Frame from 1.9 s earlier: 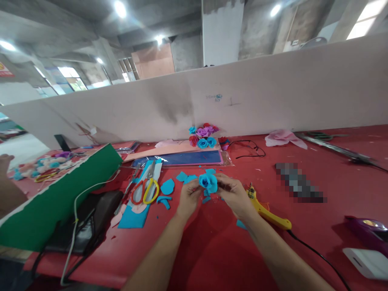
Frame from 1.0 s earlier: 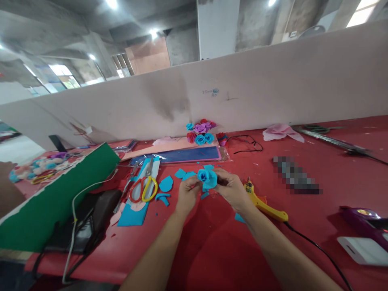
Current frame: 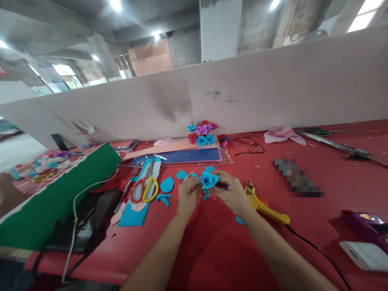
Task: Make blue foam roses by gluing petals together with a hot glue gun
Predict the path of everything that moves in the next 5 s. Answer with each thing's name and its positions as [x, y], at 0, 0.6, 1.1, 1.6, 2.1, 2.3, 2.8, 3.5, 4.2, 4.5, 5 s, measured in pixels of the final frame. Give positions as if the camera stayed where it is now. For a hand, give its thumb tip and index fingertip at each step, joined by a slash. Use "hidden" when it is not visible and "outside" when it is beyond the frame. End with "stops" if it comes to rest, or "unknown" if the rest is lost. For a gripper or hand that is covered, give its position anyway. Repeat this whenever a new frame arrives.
blue foam rose: [209, 180] [210, 180] [204, 172] [206, 172] [208, 173] [209, 172] [206, 171] [212, 173] [209, 171] stops
right hand: [206, 185]/[205, 185] [205, 188]/[203, 185] [207, 184]/[207, 178] [207, 184]/[208, 183] [209, 184]/[208, 186] [209, 184]/[206, 184] [207, 188]/[199, 184] [209, 181]/[210, 182] [209, 180]/[207, 178] stops

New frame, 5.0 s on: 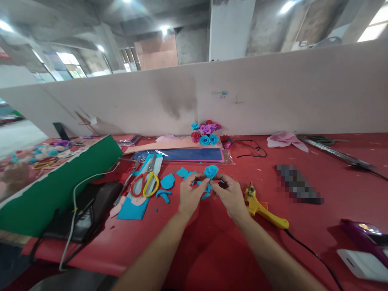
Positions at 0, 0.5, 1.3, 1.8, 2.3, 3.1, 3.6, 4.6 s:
blue foam rose: [211, 172] [211, 173] [207, 174] [209, 177] [207, 174] [210, 174] [209, 171] [194, 160]
yellow hot glue gun: [258, 208] [258, 208] [258, 208] [258, 208] [258, 208] [258, 208] [258, 208] [252, 203]
right hand: [210, 181]/[210, 179] [210, 182]/[209, 180] [212, 182]/[207, 178] [216, 177]/[211, 178] [211, 183]/[207, 179] [207, 185]/[205, 190] [207, 182]/[209, 191] [266, 215]/[259, 201]

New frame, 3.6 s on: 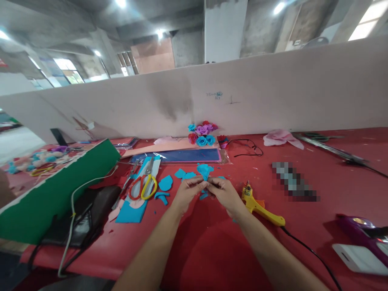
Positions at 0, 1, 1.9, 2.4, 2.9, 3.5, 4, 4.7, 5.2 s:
blue foam rose: [205, 171] [190, 161] [201, 166] [205, 171] stops
yellow hot glue gun: [255, 206] [249, 201] [221, 185] [224, 185] [223, 186] [223, 185] [223, 186] [224, 185] [225, 184]
left hand: [207, 182]/[209, 184] [192, 171]/[196, 174] [192, 175]/[194, 170] [192, 180]/[200, 174] [194, 180]/[201, 175] [196, 180]/[203, 175] [194, 180]/[201, 175] [195, 179]/[202, 176] [197, 181]/[203, 178]
right hand: [203, 182]/[206, 191] [263, 213]/[256, 199] [214, 190]/[215, 188] [217, 190]/[216, 189] [217, 190]/[218, 193] [217, 190]/[219, 194] [216, 191]/[216, 190] [217, 190]/[217, 192] [219, 188]/[220, 193]

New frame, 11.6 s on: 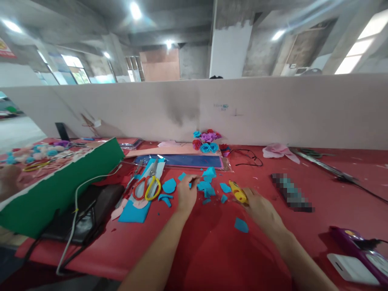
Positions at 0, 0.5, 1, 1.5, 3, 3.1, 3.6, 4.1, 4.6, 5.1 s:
blue foam rose: [209, 174] [202, 173] [204, 167] [206, 169] [203, 169] [203, 170] stops
yellow hot glue gun: [238, 193] [243, 198] [251, 205] [244, 201] [229, 186] [229, 185] [227, 187] stops
left hand: [198, 180]/[200, 179] [201, 178]/[201, 176] [206, 181]/[205, 181] [206, 181]/[204, 180] [202, 183]/[201, 175] stops
right hand: [240, 199]/[241, 196] [248, 205]/[245, 199] [216, 188]/[212, 189] [257, 210]/[254, 203] [226, 192]/[221, 195] [226, 191]/[221, 193] [223, 194]/[222, 197] [221, 195]/[222, 200] stops

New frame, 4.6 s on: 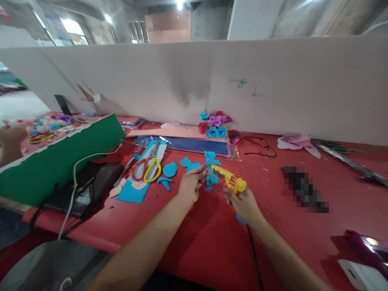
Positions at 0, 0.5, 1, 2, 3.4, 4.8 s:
blue foam rose: [210, 157] [210, 158] [210, 158] [210, 158] [205, 155] [180, 141]
yellow hot glue gun: [230, 179] [231, 179] [233, 179] [233, 179] [245, 175] [239, 192]
left hand: [208, 171]/[206, 166] [207, 172]/[206, 166] [207, 172]/[207, 166] [207, 175]/[207, 167] [203, 171]/[202, 163] [181, 153]/[180, 155]
right hand: [222, 186]/[226, 193] [222, 187]/[226, 192] [223, 186]/[228, 195] [223, 186]/[229, 197] [235, 178]/[238, 184] [191, 169]/[192, 164]

